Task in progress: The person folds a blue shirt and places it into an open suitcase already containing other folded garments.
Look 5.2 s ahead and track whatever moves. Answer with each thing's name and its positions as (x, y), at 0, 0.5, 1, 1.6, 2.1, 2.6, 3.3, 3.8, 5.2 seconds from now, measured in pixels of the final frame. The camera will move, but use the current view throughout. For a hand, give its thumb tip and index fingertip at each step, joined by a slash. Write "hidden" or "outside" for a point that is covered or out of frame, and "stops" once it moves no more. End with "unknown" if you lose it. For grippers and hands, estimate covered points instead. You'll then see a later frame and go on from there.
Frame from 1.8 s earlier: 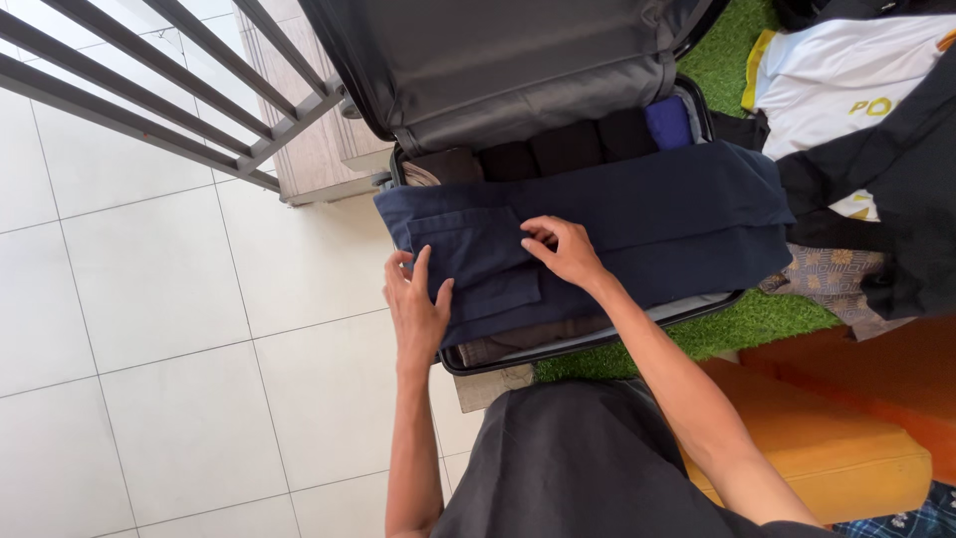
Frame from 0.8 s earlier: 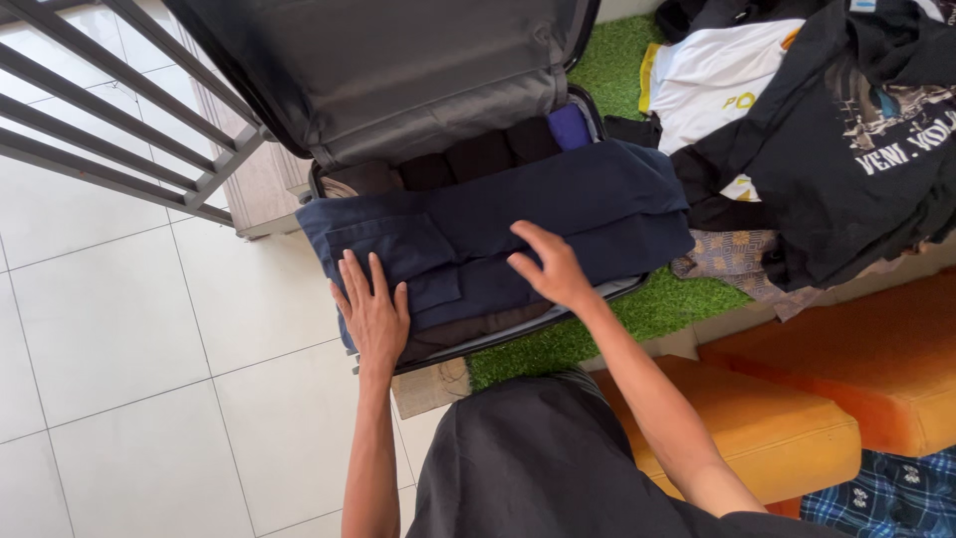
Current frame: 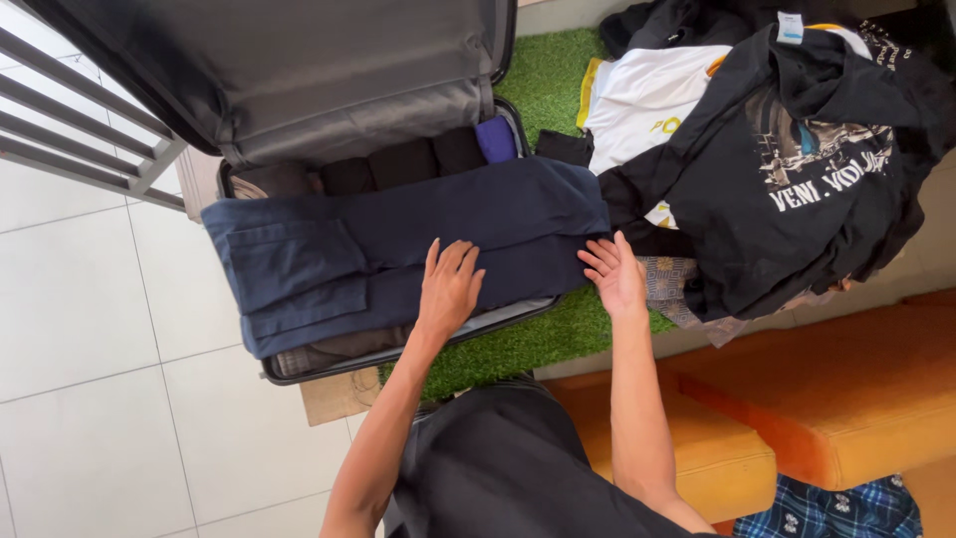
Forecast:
navy blue shirt: (406, 254) (416, 250) (419, 245) (415, 240) (412, 249) (412, 249) (415, 250) (430, 247) (428, 236)
left hand: (480, 273)/(475, 249) (530, 230)/(530, 224) (546, 236)/(536, 226) (579, 234)/(569, 195) (584, 232)/(574, 198) (610, 272)/(595, 231) (581, 279)/(602, 232) (594, 257)/(595, 220) (628, 211)/(608, 177)
right hand: (621, 237)/(600, 240) (612, 205)/(609, 207) (622, 208)/(626, 207) (569, 161)/(568, 158) (596, 164)/(600, 142) (623, 268)/(603, 277) (611, 260)/(608, 270) (638, 248)/(617, 235) (634, 198)/(600, 183)

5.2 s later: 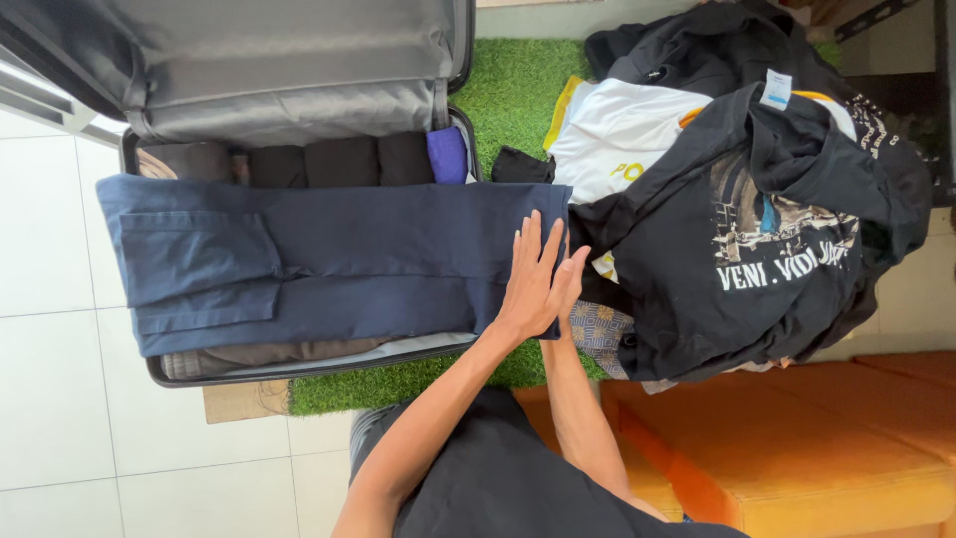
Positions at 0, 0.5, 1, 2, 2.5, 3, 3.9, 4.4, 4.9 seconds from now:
navy blue shirt: (338, 263) (323, 262) (315, 268) (318, 264) (322, 250) (326, 248) (312, 252) stops
left hand: (569, 264)/(556, 221) (530, 249)/(524, 215) (502, 265)/(486, 225) (527, 302)/(490, 249) (525, 285)/(507, 238) (518, 285)/(505, 233) (532, 273)/(483, 222) (468, 222)/(477, 215) (456, 238)/(462, 230)
right hand: (584, 245)/(552, 221) (532, 250)/(530, 213) (514, 266)/(519, 250) (517, 239)/(518, 214) (527, 211)/(521, 193) (517, 177)/(512, 166) (492, 184)/(507, 140) (480, 179)/(489, 155) (496, 214)/(500, 200)

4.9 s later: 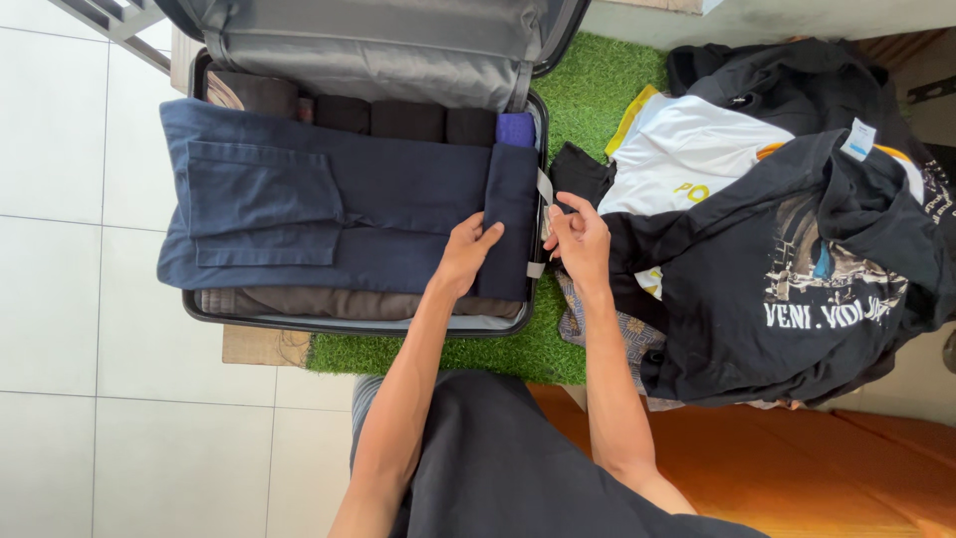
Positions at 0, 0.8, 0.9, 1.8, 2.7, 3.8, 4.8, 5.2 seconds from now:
navy blue shirt: (350, 209) (346, 209) (347, 208) (348, 207) (329, 215) (320, 217) (328, 205) (327, 203)
left hand: (501, 225)/(507, 218) (502, 272)/(475, 239) (498, 288)/(473, 251) (521, 250)/(503, 206) (481, 250)/(469, 206) (453, 293)/(427, 228) (445, 208)/(429, 168) (441, 210)/(432, 169)
right hand: (551, 211)/(556, 197) (500, 156)/(519, 134) (496, 155)/(515, 133) (498, 150)/(510, 127) (487, 106)/(486, 107) (480, 209)/(498, 191) (425, 308)/(480, 229) (445, 265)/(485, 233)

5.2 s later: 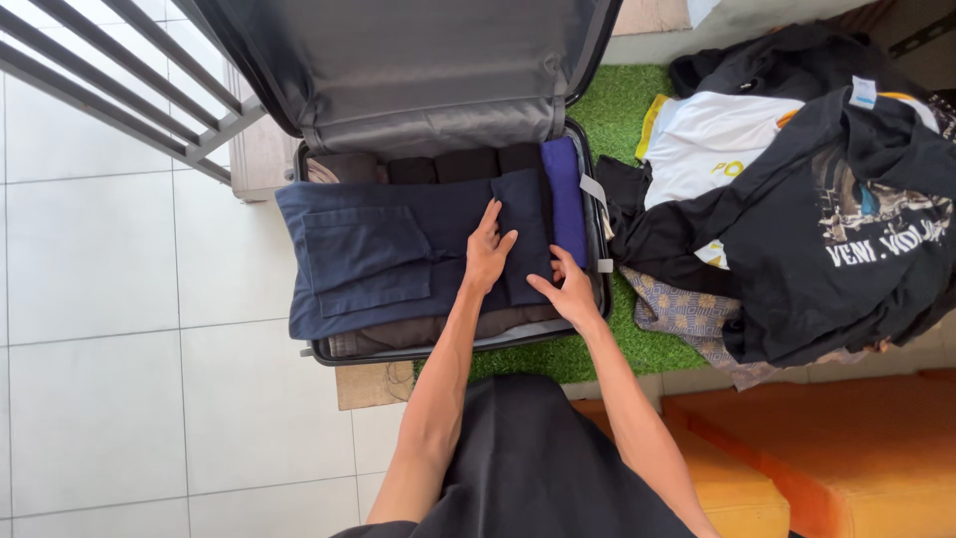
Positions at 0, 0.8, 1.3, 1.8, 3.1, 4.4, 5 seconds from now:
navy blue shirt: (415, 248) (413, 248) (410, 245) (410, 242) (388, 256) (396, 242) (420, 223)
left hand: (515, 233)/(499, 200) (506, 222)/(497, 211) (532, 222)/(492, 194) (526, 217)/(503, 183) (494, 234)/(469, 196) (291, 186)/(286, 183) (309, 171)/(298, 164)
right hand: (528, 280)/(554, 246) (508, 297)/(543, 264) (499, 303)/(533, 265) (502, 299)/(537, 266) (474, 327)/(472, 312) (468, 222)/(476, 203) (508, 209)/(515, 187)

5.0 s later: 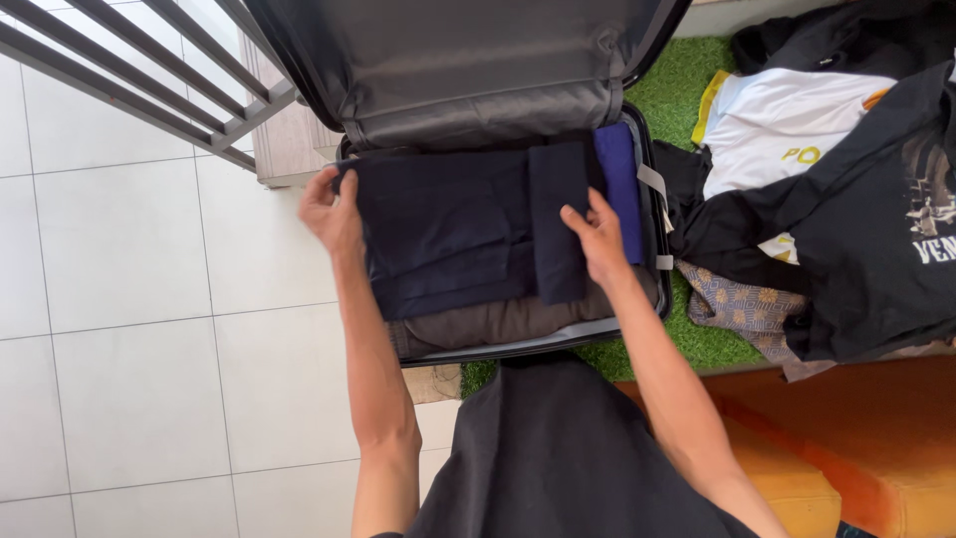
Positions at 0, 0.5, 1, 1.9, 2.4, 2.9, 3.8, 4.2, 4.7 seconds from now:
navy blue shirt: (469, 227) (516, 202) (512, 204) (509, 202) (489, 206) (485, 201) (487, 207) (514, 211) (553, 208)
left hand: (352, 174)/(341, 167) (436, 172)/(405, 136) (430, 244)/(415, 201) (592, 280)/(574, 242) (581, 278)/(553, 240) (529, 251)/(540, 249) (525, 258)/(504, 232) (542, 250)/(528, 226) (584, 212)/(561, 195)
right hand: (563, 212)/(569, 186) (604, 184)/(614, 174) (596, 186)/(614, 178) (581, 214)/(613, 177) (531, 230)/(544, 198) (520, 194)/(526, 158) (528, 201)/(550, 191) (554, 200)/(558, 187) (608, 198)/(610, 193)

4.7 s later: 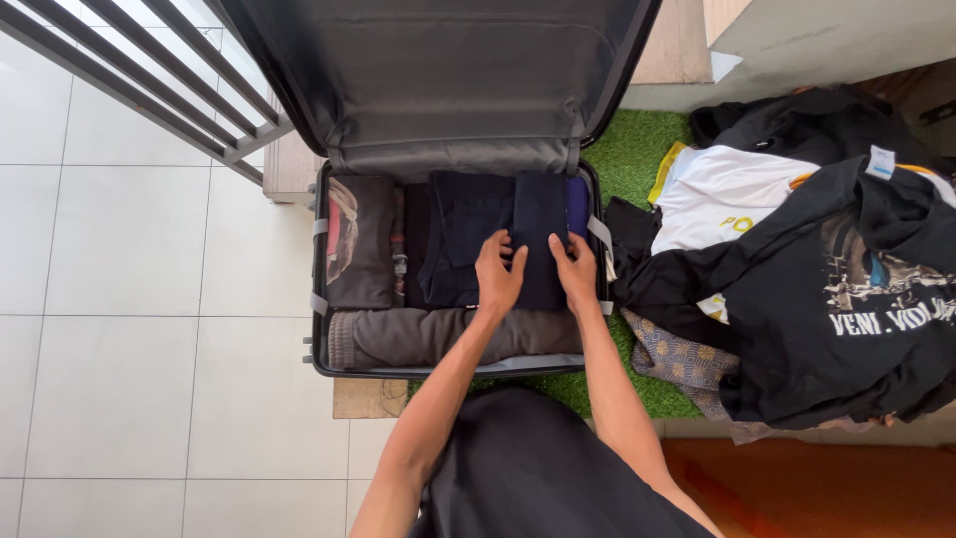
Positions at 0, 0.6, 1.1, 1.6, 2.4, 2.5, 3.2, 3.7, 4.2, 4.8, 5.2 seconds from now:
navy blue shirt: (499, 241) (499, 240) (496, 239) (491, 241) (482, 230) (479, 230) (466, 228) (466, 233) (463, 230) (448, 246) (440, 264)
left hand: (524, 248)/(505, 230) (527, 235)/(510, 217) (554, 244)/(548, 209) (542, 251)/(533, 217) (515, 256)/(505, 231) (507, 257)/(494, 233) (470, 273)/(466, 259) (471, 290)/(446, 266) (468, 287)/(444, 259) (457, 234)/(455, 236) (429, 252)/(437, 244)
right hand: (553, 238)/(559, 234) (548, 245)/(564, 237) (556, 243)/(564, 234) (559, 244)/(560, 239) (527, 234)/(549, 220) (518, 236)/(539, 218) (463, 220)/(465, 191) (477, 229)/(498, 203) (473, 249)/(488, 243) (443, 308)/(456, 276) (464, 311)/(500, 275)

